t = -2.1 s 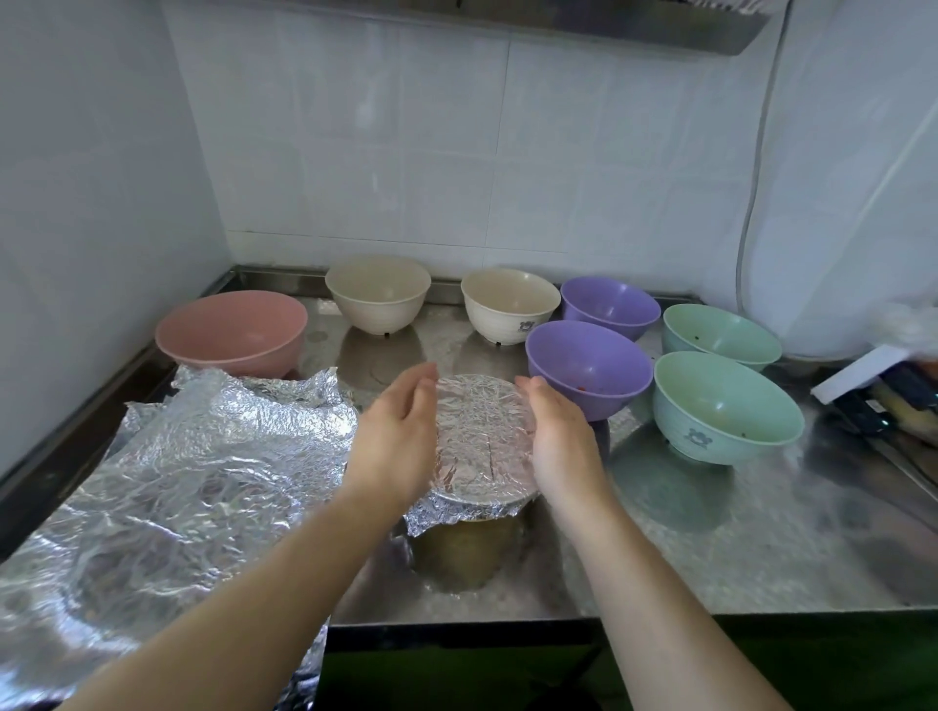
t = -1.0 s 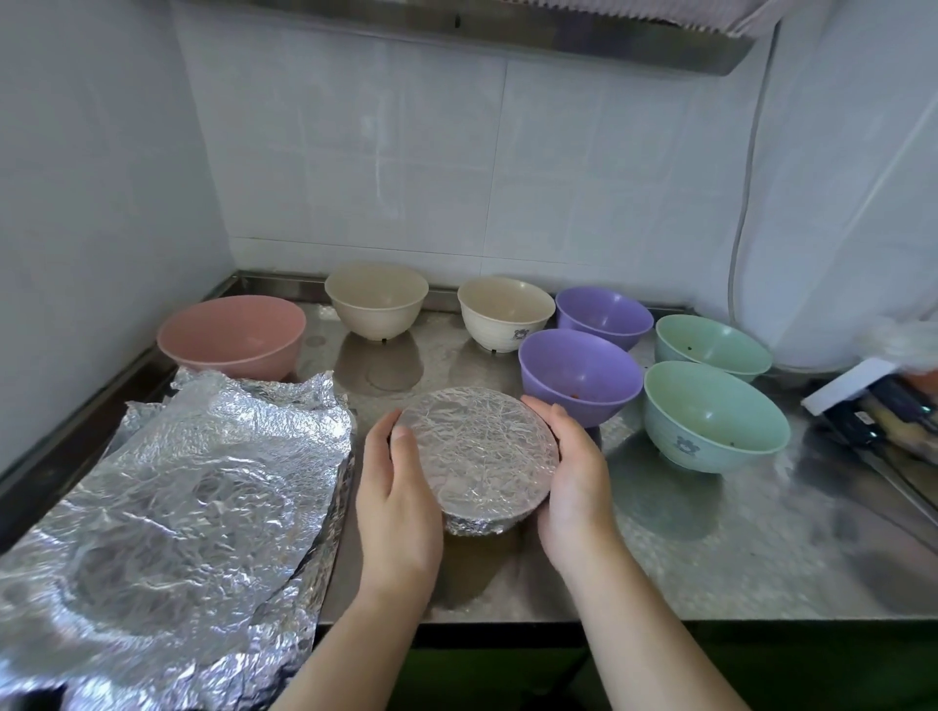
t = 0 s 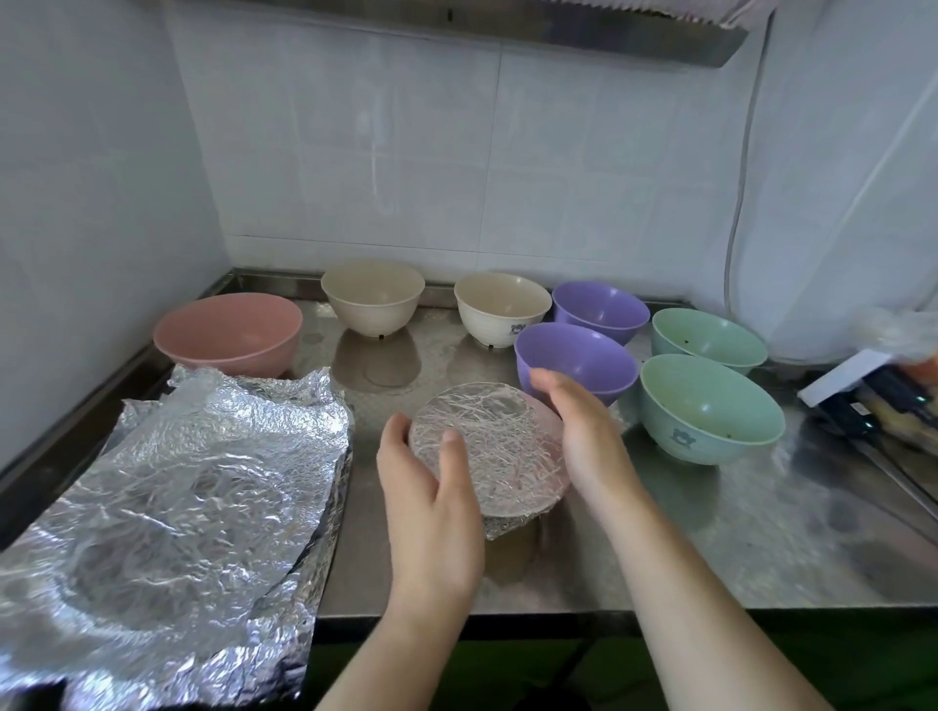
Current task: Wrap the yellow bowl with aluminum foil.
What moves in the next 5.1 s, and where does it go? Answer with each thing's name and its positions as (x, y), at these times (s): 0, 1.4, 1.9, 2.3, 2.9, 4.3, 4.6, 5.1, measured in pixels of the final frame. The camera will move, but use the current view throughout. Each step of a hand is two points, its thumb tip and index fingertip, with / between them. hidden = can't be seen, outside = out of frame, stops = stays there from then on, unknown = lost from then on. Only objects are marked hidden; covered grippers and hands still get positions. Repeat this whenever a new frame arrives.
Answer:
left hand: (445, 430)/(399, 406) (422, 421)/(400, 398) (388, 414)/(395, 389) (419, 412)/(396, 400) (421, 423)/(398, 397) (406, 423)/(401, 397) (411, 428)/(397, 399) (396, 433)/(400, 416)
right hand: (549, 377)/(527, 375) (576, 422)/(536, 403) (571, 418)/(547, 411) (554, 414)/(541, 403) (573, 403)/(534, 392) (589, 447)/(547, 417) (570, 441)/(536, 411) (568, 425)/(551, 413)

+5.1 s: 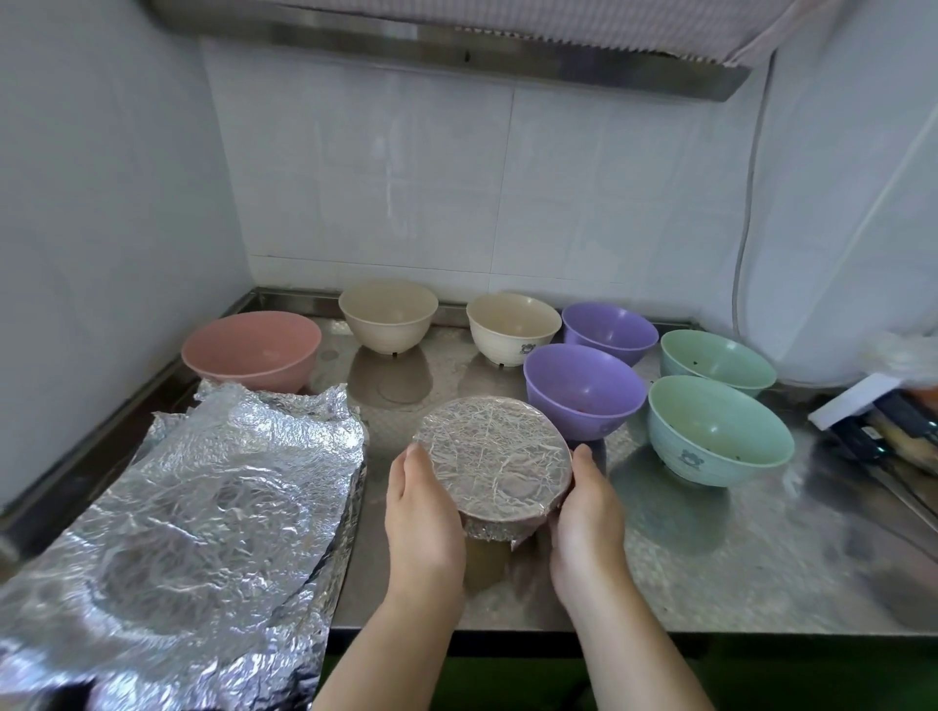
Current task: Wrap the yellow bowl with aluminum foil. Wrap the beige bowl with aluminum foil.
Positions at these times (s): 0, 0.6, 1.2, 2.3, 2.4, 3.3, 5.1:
foil-covered yellow bowl: (492, 466) (443, 394) (372, 340) (339, 262) (348, 267) (396, 299) (379, 307)
beige bowl: (388, 317) (388, 317) (388, 317) (434, 375) (443, 391) (470, 432) (470, 432)
left hand: (411, 449)/(414, 433) (368, 370)/(409, 373) (305, 324)/(331, 342) (299, 247)/(308, 262) (308, 254)/(314, 268) (358, 286)/(367, 291) (387, 334)/(399, 346)
right hand: (577, 444)/(560, 432) (514, 389)/(492, 391) (459, 332)/(434, 349) (464, 391)/(454, 400) (476, 407)/(468, 418) (439, 270)/(418, 276) (421, 333)/(415, 345)

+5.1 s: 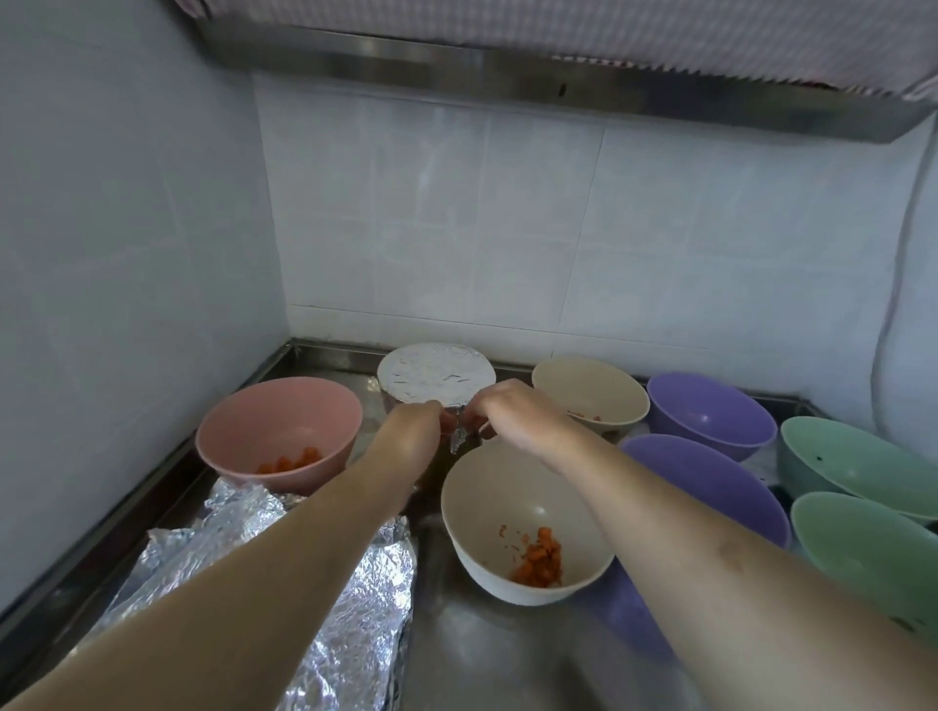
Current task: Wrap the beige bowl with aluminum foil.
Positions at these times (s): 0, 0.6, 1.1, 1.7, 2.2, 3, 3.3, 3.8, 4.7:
aluminum foil sheet: (330, 616) (330, 616) (330, 616) (330, 616) (282, 595) (286, 530) (350, 568) (528, 562) (514, 583)
left hand: (443, 418)/(456, 432) (449, 410)/(462, 431) (517, 520)/(502, 518) outside/(286, 689) outside (56, 662)/(65, 701) (237, 703)/outside (402, 650)/(378, 677) (488, 580)/(493, 510)
right hand: (482, 414)/(473, 426) (493, 413)/(489, 436) (539, 504)/(567, 535) outside outside (342, 629)/(313, 645) (478, 615)/(447, 647) (675, 608)/(679, 566) (652, 542)/(602, 493)

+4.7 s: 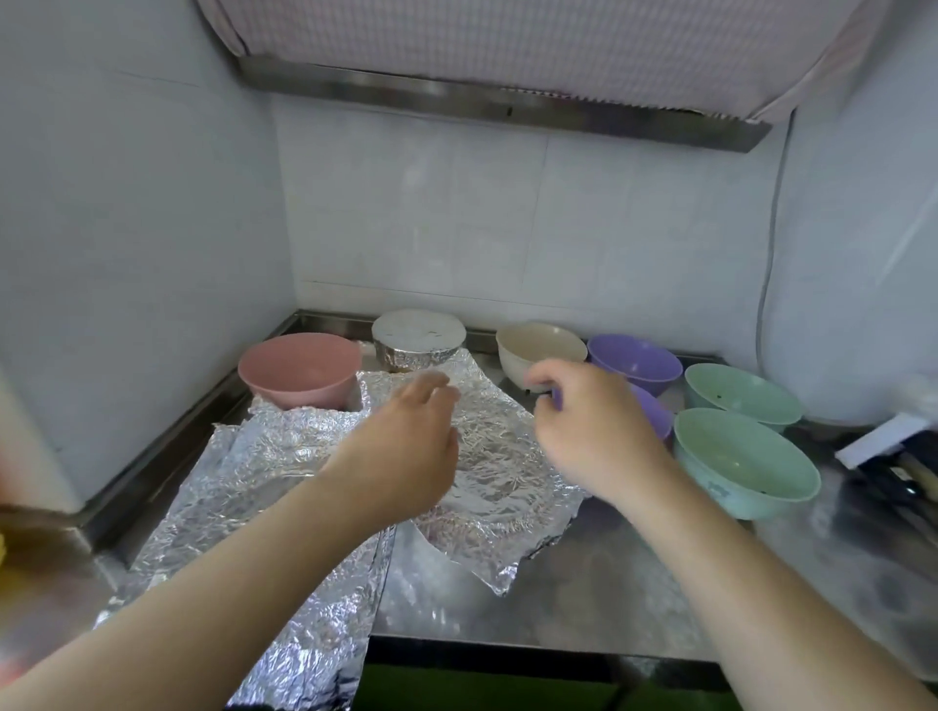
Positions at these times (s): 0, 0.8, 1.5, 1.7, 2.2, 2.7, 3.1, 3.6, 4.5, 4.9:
aluminum foil sheet: (476, 472) (482, 505) (493, 501) (492, 495) (493, 507) (485, 504) (488, 498) (497, 484) (510, 496) (511, 500)
left hand: (448, 425)/(454, 391) (470, 455)/(444, 444) (494, 437)/(484, 401) (497, 442)/(485, 405) (496, 457)/(480, 426) (398, 409)/(375, 388) (380, 421)/(369, 458) (396, 410)/(384, 454) (517, 473)/(481, 413) (516, 472)/(481, 415)
right hand: (547, 397)/(521, 375) (496, 465)/(502, 410) (548, 418)/(538, 425) (546, 415)/(534, 424) (526, 425)/(534, 438) (601, 418)/(609, 423) (600, 476)/(599, 489) (610, 441)/(614, 475) (604, 452)/(602, 482) (613, 447)/(619, 480)

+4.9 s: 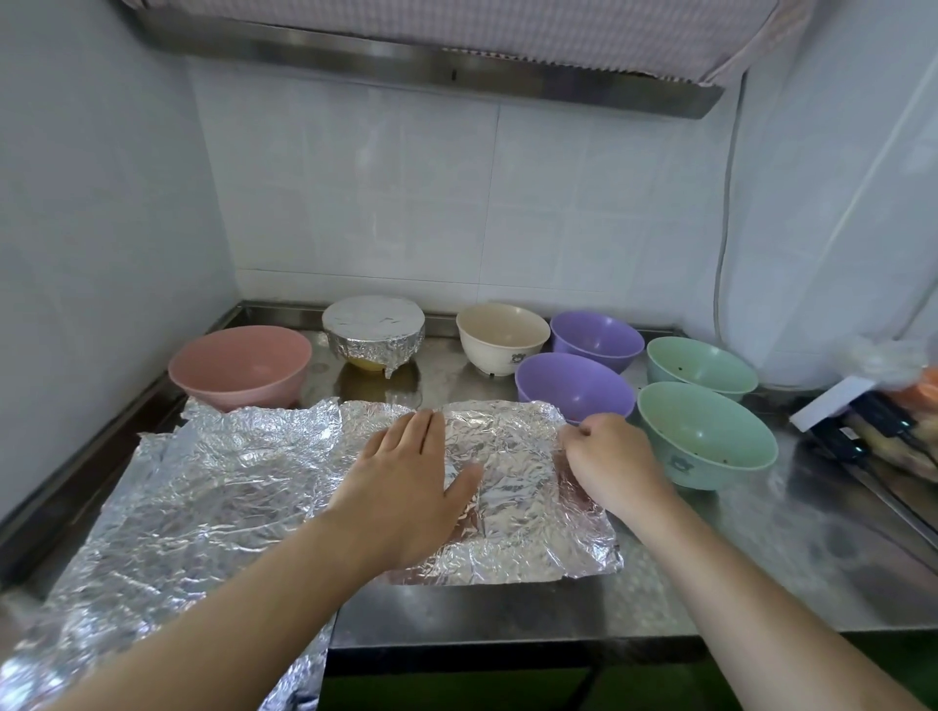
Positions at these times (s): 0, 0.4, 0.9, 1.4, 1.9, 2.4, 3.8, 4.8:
aluminum foil sheet: (475, 491) (461, 491) (453, 495) (456, 495) (462, 491) (462, 494) (466, 502) (456, 493)
left hand: (477, 463)/(439, 405) (468, 457)/(444, 404) (432, 473)/(427, 459) (442, 462)/(433, 449) (447, 459)/(427, 441) (443, 483)/(420, 423) (443, 431)/(434, 432) (439, 445)/(421, 415)
right hand: (577, 428)/(584, 462) (464, 448)/(456, 410) (459, 438)/(458, 397) (458, 437)/(446, 401) (468, 456)/(477, 407) (438, 433)/(421, 401) (462, 453)/(482, 404) (453, 440)/(468, 403)

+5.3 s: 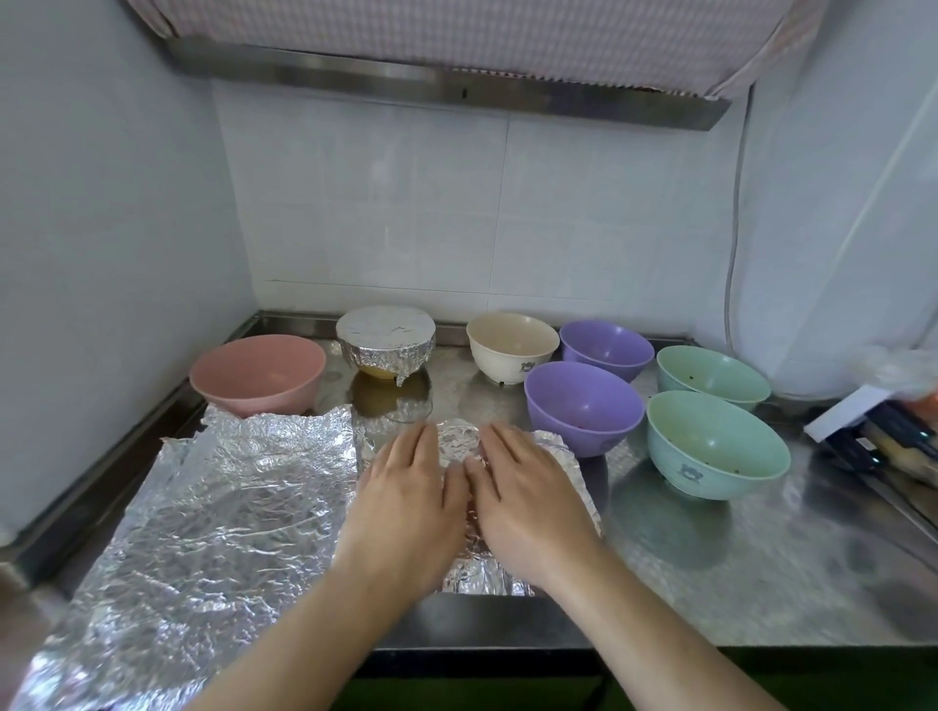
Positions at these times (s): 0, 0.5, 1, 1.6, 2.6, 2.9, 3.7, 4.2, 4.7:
aluminum foil sheet: (469, 506) (471, 521) (484, 535) (484, 531) (500, 511) (500, 514) (493, 521) (495, 520) (500, 514)
left hand: (451, 465)/(433, 431) (463, 473)/(437, 424) (484, 483)/(453, 425) (474, 459)/(456, 433) (484, 470)/(447, 419) (500, 482)/(462, 420) (491, 482)/(454, 419) (498, 483)/(443, 431) (515, 482)/(454, 418)
right hand: (475, 459)/(480, 429) (465, 448)/(463, 425) (480, 445)/(482, 427) (493, 442)/(490, 435) (532, 444)/(529, 455) (510, 444)/(504, 423) (529, 450)/(524, 444) (516, 450)/(519, 427) (526, 443)/(523, 444)

